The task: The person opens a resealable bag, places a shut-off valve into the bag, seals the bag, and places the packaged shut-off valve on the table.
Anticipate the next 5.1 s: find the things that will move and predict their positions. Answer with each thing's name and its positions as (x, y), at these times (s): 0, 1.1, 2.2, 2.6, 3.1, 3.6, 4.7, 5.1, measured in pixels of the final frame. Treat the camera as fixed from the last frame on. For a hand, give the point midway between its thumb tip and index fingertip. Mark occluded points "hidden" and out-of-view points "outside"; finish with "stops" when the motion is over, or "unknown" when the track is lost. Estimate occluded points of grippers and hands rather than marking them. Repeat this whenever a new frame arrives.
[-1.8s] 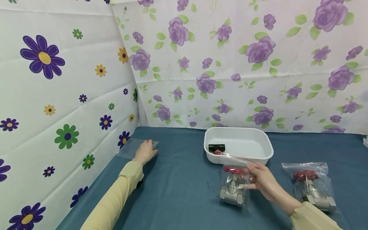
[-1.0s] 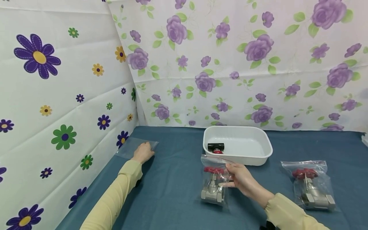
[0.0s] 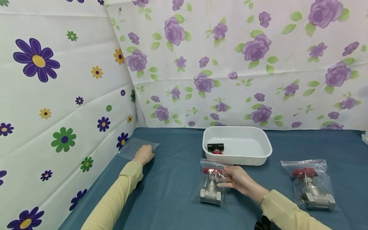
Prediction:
clear resealable bag: (137, 148) (137, 148) (146, 147) (157, 141) (174, 133) (193, 133) (228, 142) (232, 150)
left hand: (151, 151) (149, 152) (155, 145) (159, 139) (169, 133) (187, 131) (222, 140) (232, 141)
right hand: (219, 166) (217, 168) (239, 163) (240, 161) (241, 159) (242, 152) (235, 126) (238, 126)

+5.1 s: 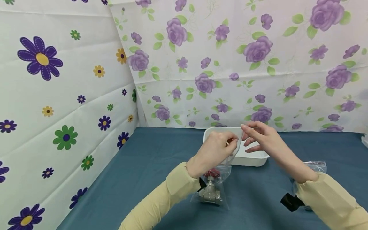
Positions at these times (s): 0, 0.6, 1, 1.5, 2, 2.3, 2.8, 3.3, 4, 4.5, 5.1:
clear resealable bag: (233, 150) (238, 154) (240, 154) (245, 148) (250, 141) (254, 144) (261, 152) (263, 161) (254, 173) (250, 177) (245, 178)
left hand: (233, 141) (239, 143) (239, 143) (234, 135) (235, 143) (239, 142) (244, 142) (247, 154) (238, 160) (235, 166) (231, 169)
right hand: (239, 126) (243, 132) (244, 137) (247, 139) (257, 133) (254, 131) (253, 137) (248, 146) (243, 150) (244, 143) (229, 146)

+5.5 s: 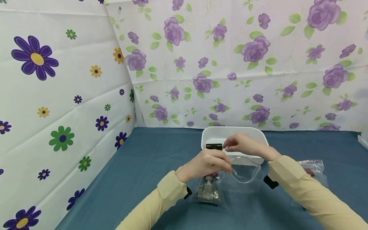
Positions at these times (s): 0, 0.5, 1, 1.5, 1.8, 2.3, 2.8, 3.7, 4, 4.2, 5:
clear resealable bag: (241, 178) (238, 178) (235, 179) (232, 178) (233, 177) (232, 178) (236, 177) (239, 175) (240, 175) stops
black valve with red handwheel: (214, 148) (214, 148) (212, 148) (212, 147) (212, 147) (213, 147) (219, 140) (236, 133) (242, 135) (247, 135) (253, 144)
right hand: (221, 148) (214, 149) (209, 150) (208, 153) (209, 153) (212, 152) (216, 138) (233, 126) (240, 126) (245, 126) (258, 133)

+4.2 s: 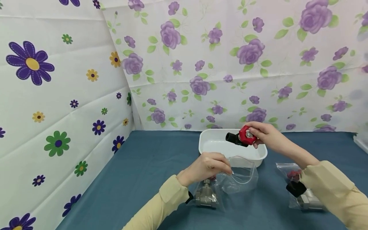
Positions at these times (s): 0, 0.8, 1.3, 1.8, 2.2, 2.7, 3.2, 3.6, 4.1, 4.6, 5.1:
clear resealable bag: (239, 176) (240, 176) (240, 176) (240, 176) (240, 178) (240, 181) (239, 185) (238, 186) (239, 185) (240, 181) (240, 176)
black valve with red handwheel: (242, 137) (248, 146) (251, 155) (252, 162) (248, 167) (247, 175) (242, 185) (240, 187) (239, 186) stops
left hand: (227, 171) (227, 168) (228, 167) (229, 169) (231, 173) (233, 175) (233, 178) (232, 177) (230, 174) (229, 167) (228, 163)
right hand: (242, 128) (254, 134) (255, 141) (250, 149) (243, 153) (238, 165) (235, 176) (242, 175) (252, 181) (255, 170) (255, 164)

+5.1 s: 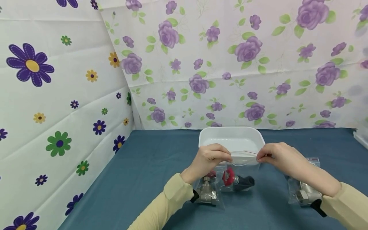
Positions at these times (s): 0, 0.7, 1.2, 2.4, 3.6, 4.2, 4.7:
clear resealable bag: (239, 172) (239, 171) (240, 169) (247, 163) (243, 167) (240, 172) (240, 173)
black valve with red handwheel: (237, 180) (238, 179) (242, 178) (251, 172) (242, 175) (239, 181) (240, 182)
right hand: (254, 160) (245, 156) (248, 159) (250, 149) (253, 152) (244, 156) (240, 159)

